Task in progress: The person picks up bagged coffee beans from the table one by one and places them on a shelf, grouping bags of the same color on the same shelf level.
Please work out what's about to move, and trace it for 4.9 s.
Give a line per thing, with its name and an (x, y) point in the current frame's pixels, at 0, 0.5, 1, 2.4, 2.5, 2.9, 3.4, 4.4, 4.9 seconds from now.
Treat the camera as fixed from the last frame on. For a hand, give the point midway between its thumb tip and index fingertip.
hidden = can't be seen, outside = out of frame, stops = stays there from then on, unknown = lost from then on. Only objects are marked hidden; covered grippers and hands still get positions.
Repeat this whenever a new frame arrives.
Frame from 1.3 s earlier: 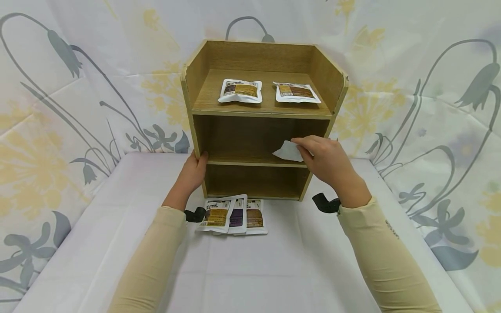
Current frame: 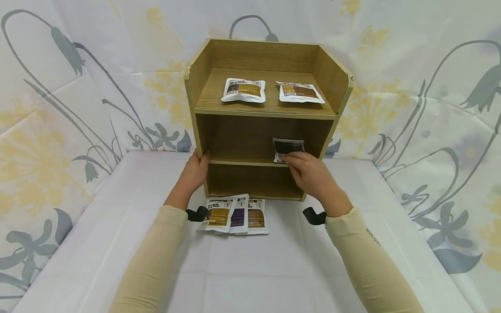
right hand: (286, 162) (285, 159) (284, 156) (278, 168) (276, 171) (269, 180) (261, 192) (246, 213) (240, 222)

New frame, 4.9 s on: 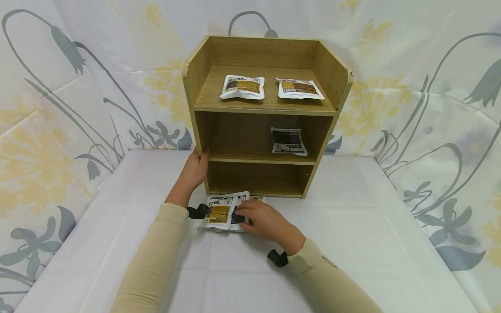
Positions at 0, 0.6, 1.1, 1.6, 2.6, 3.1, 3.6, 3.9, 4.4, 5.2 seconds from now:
white coffee bag with purple label: (238, 212) (237, 212) (237, 212) (237, 211) (239, 210) (243, 208) (246, 201) (249, 196) (251, 183) (248, 164)
right hand: (240, 219) (236, 225) (236, 226) (238, 226) (247, 209) (250, 202) (255, 193) (257, 186) (260, 174) (258, 153)

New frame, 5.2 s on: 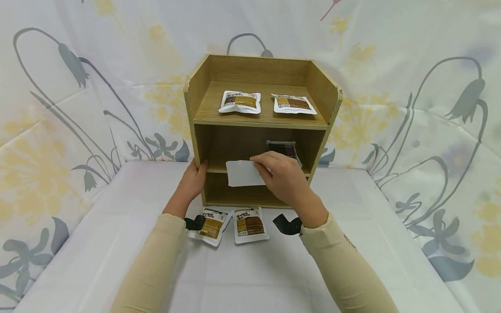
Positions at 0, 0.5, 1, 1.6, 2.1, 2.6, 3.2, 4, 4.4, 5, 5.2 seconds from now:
white coffee bag with purple label: (245, 173) (243, 160) (239, 154) (234, 158) (233, 158) (234, 156) (234, 152) stops
right hand: (255, 163) (253, 149) (249, 145) (241, 160) (238, 167) (239, 167) (238, 163) (238, 164) (238, 171) (237, 184) (236, 189)

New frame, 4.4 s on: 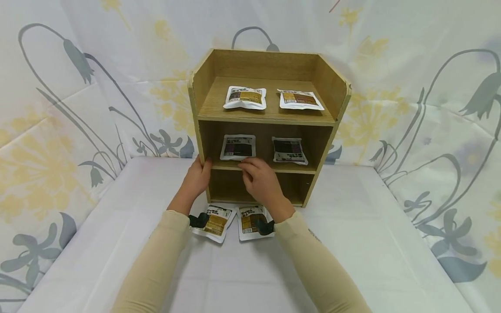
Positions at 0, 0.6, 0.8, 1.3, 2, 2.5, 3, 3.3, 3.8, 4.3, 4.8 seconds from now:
right hand: (243, 168) (242, 181) (241, 186) (236, 196) (227, 208) (221, 214) (214, 222) (212, 227) (210, 231) (212, 232) (218, 239)

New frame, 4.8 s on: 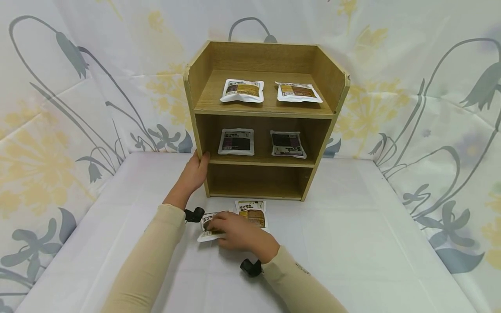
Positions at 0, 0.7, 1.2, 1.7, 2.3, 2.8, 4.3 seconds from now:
white coffee bag with yellow label: (217, 225) (217, 228) (219, 229) (221, 226) (227, 203) (231, 191) (231, 183)
right hand: (217, 233) (222, 234) (224, 226) (225, 216) (232, 195) (236, 185) (231, 191)

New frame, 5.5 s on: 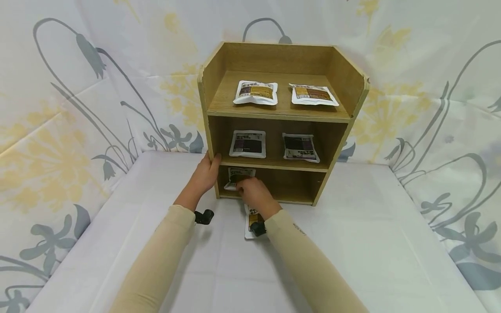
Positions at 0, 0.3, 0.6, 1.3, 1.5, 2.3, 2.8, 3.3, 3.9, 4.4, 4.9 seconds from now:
white coffee bag with brown label: (258, 222) (258, 222) (258, 222) (258, 222) (258, 222) (261, 221) (261, 219) (261, 216) (260, 211) (260, 216) (267, 199)
right hand: (240, 190) (241, 192) (244, 197) (248, 213) (250, 217) (258, 236) (260, 232) (261, 227) (263, 218) (263, 204) (271, 189)

